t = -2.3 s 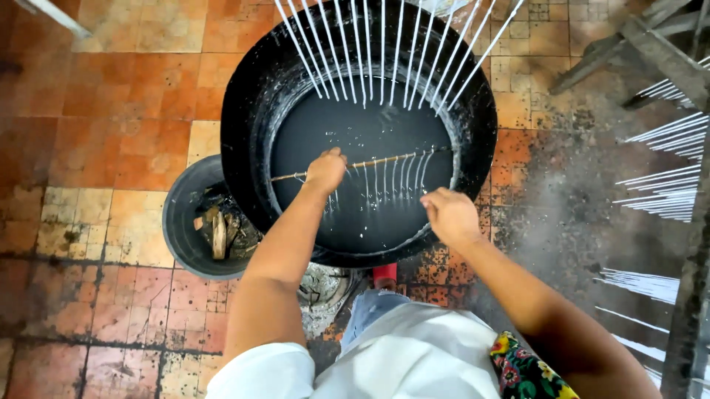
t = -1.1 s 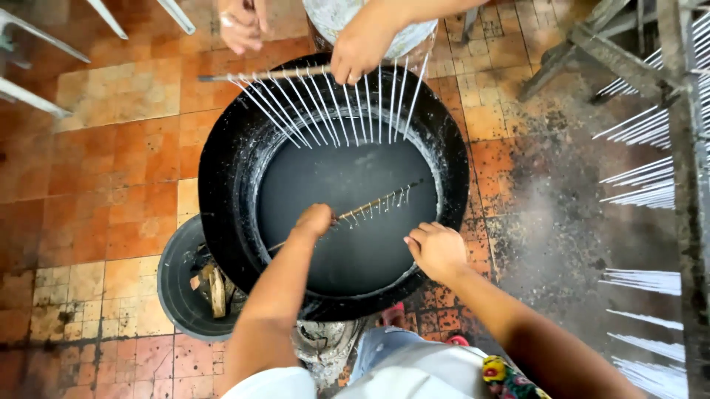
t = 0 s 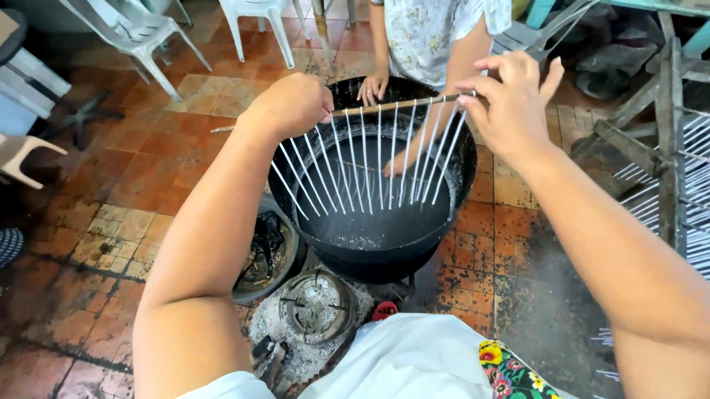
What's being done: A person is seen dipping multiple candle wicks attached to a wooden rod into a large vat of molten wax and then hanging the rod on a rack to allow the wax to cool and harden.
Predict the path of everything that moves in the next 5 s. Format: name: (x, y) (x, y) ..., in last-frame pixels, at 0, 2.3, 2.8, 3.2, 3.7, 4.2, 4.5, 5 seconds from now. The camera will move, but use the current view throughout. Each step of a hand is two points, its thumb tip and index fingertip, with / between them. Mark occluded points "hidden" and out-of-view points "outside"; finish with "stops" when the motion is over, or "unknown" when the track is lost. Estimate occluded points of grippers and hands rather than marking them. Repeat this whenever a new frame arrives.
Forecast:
wooden rod with candle wicks: (355, 112) (656, 162) outside outside outside outside outside outside
left hand: (324, 116)/(326, 118) (451, 123)/(449, 113) (609, 182)/(601, 178) outside/(705, 224) outside outside outside outside

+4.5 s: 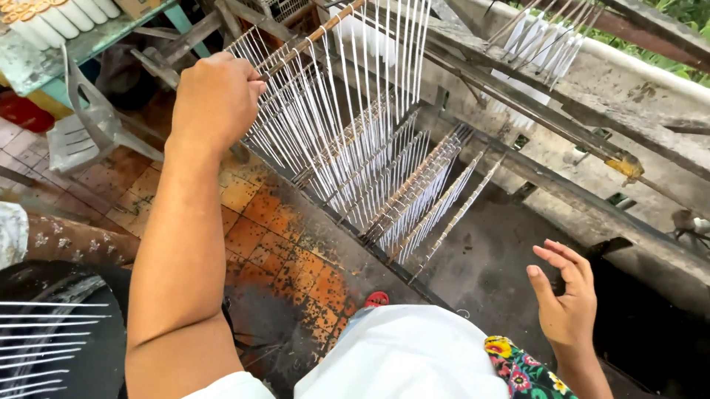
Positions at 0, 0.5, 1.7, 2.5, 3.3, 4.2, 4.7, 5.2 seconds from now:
wooden rod with candle wicks: (314, 39) (334, 50) (350, 132) hidden hidden hidden hidden hidden
wooden rod with candle wicks: hidden hidden hidden (359, 139) (375, 137) (186, 101) outside outside
left hand: (260, 82)/(253, 88) (278, 104)/(270, 109) (318, 178)/(315, 185) (321, 186)/(313, 192) (332, 189)/(329, 198) (71, 233)/(63, 239) outside outside
right hand: (533, 266)/(536, 251) (510, 258)/(513, 242) (467, 263)/(468, 251) (469, 262)/(473, 248) (485, 278)/(487, 263) (433, 307)/(424, 298) (315, 363)/(304, 358) (319, 383)/(311, 388)

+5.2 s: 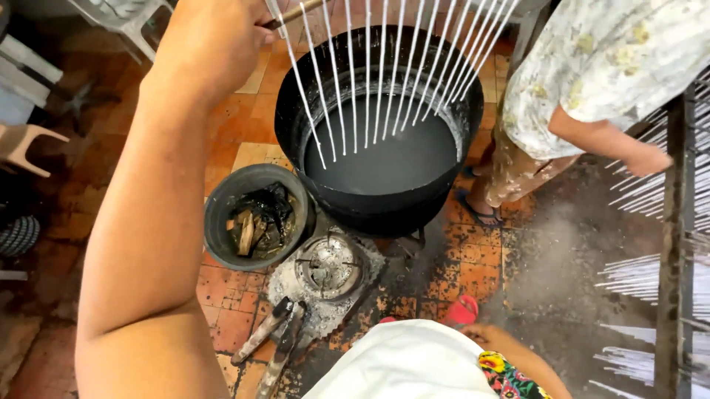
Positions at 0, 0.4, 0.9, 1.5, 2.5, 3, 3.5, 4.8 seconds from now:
wooden rod with candle wicks: (372, 11) (376, 16) (398, 100) (380, 129) (382, 144) (381, 145) (377, 128) (399, 11)
left hand: (260, 36)/(247, 40) (281, 80)/(275, 80) (323, 157)/(319, 152) (323, 162)/(326, 167) (330, 174)/(334, 181) (329, 173)/(332, 181) (314, 152)/(319, 156) (253, 66)/(259, 68)
right hand: (465, 343)/(453, 334) (481, 268)/(480, 272) (496, 123)/(497, 115) (439, 137)/(441, 134) (448, 134)/(449, 132) (451, 137)/(451, 133) (454, 126)/(452, 124) outside

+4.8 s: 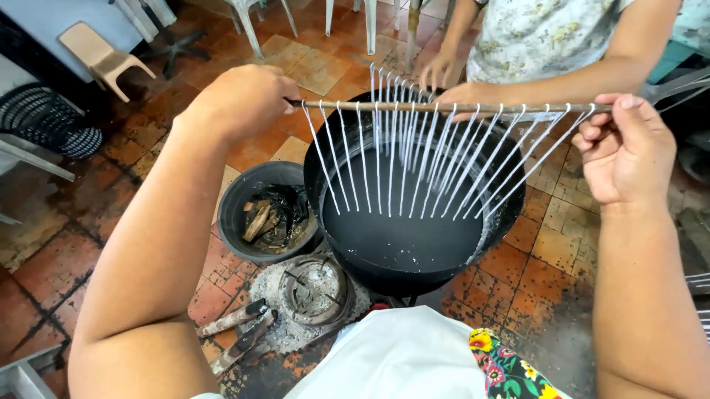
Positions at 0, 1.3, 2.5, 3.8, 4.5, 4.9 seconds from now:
wooden rod with candle wicks: (444, 107) (474, 99) (420, 175) (399, 205) (396, 204) (396, 184)
left hand: (285, 106)/(293, 108) (488, 94)/(471, 104) (382, 168)/(376, 169) (381, 198)/(382, 202) (380, 193)/(379, 198) (373, 183)/(373, 182)
right hand: (616, 98)/(605, 102) (678, 92)/(657, 104) (601, 213)/(615, 203) (443, 250)/(448, 248) (446, 246)/(448, 242) (475, 222)/(476, 214)

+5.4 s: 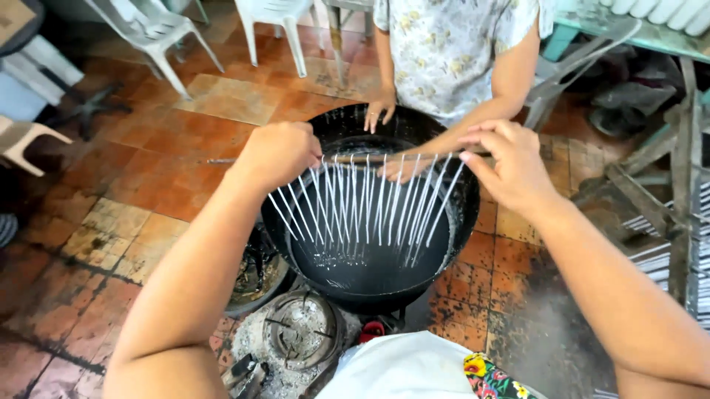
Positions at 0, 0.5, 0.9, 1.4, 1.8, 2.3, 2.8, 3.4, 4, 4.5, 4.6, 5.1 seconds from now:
wooden rod with candle wicks: (349, 160) (353, 135) (357, 121) (362, 109) (370, 109) (373, 115) (360, 186) (362, 233) (361, 237) (370, 224) stops
left hand: (318, 162)/(316, 158) (304, 140)/(303, 142) (305, 130)/(303, 127) (293, 99)/(294, 95) (339, 109)/(337, 115) (325, 126)/(321, 123) (337, 189)/(331, 185) (332, 238)/(328, 233) (337, 241)/(334, 236) (354, 225)/(352, 224) (354, 225)/(352, 225) (361, 228)/(359, 228)
right hand: (461, 153)/(458, 141) (475, 128)/(470, 121) (489, 109)/(490, 105) (503, 96)/(505, 92) (512, 96)/(513, 88) (510, 101)/(511, 95) (464, 187)/(462, 181) (458, 276)/(455, 276) (412, 280)/(417, 284) (406, 264)/(411, 266) (406, 264)/(411, 267) (409, 263)/(416, 270)

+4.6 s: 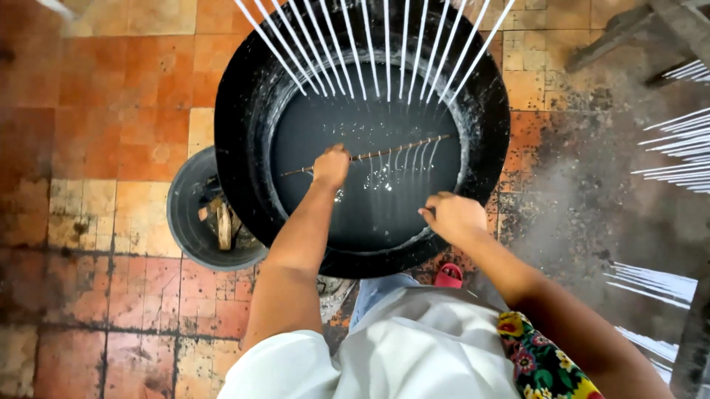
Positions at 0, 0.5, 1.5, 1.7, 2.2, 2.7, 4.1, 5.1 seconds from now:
wooden rod with candle wicks: (365, 155) (369, 154) (345, 165) (339, 157) (329, 153) (350, 157) (376, 112) (381, 121)
left hand: (347, 161)/(345, 162) (355, 158)/(352, 158) (328, 172)/(326, 166) (311, 165)/(307, 161) (270, 177)/(271, 171) (395, 242)/(401, 224) (208, 173)/(220, 185) (275, 140)/(279, 176)
right hand: (423, 214)/(429, 213) (426, 211)/(435, 216) (404, 159)/(400, 144) (396, 144)/(393, 128) (381, 140)/(386, 125) (392, 143)/(411, 152) (483, 65)/(475, 52) (441, 107)/(441, 87)

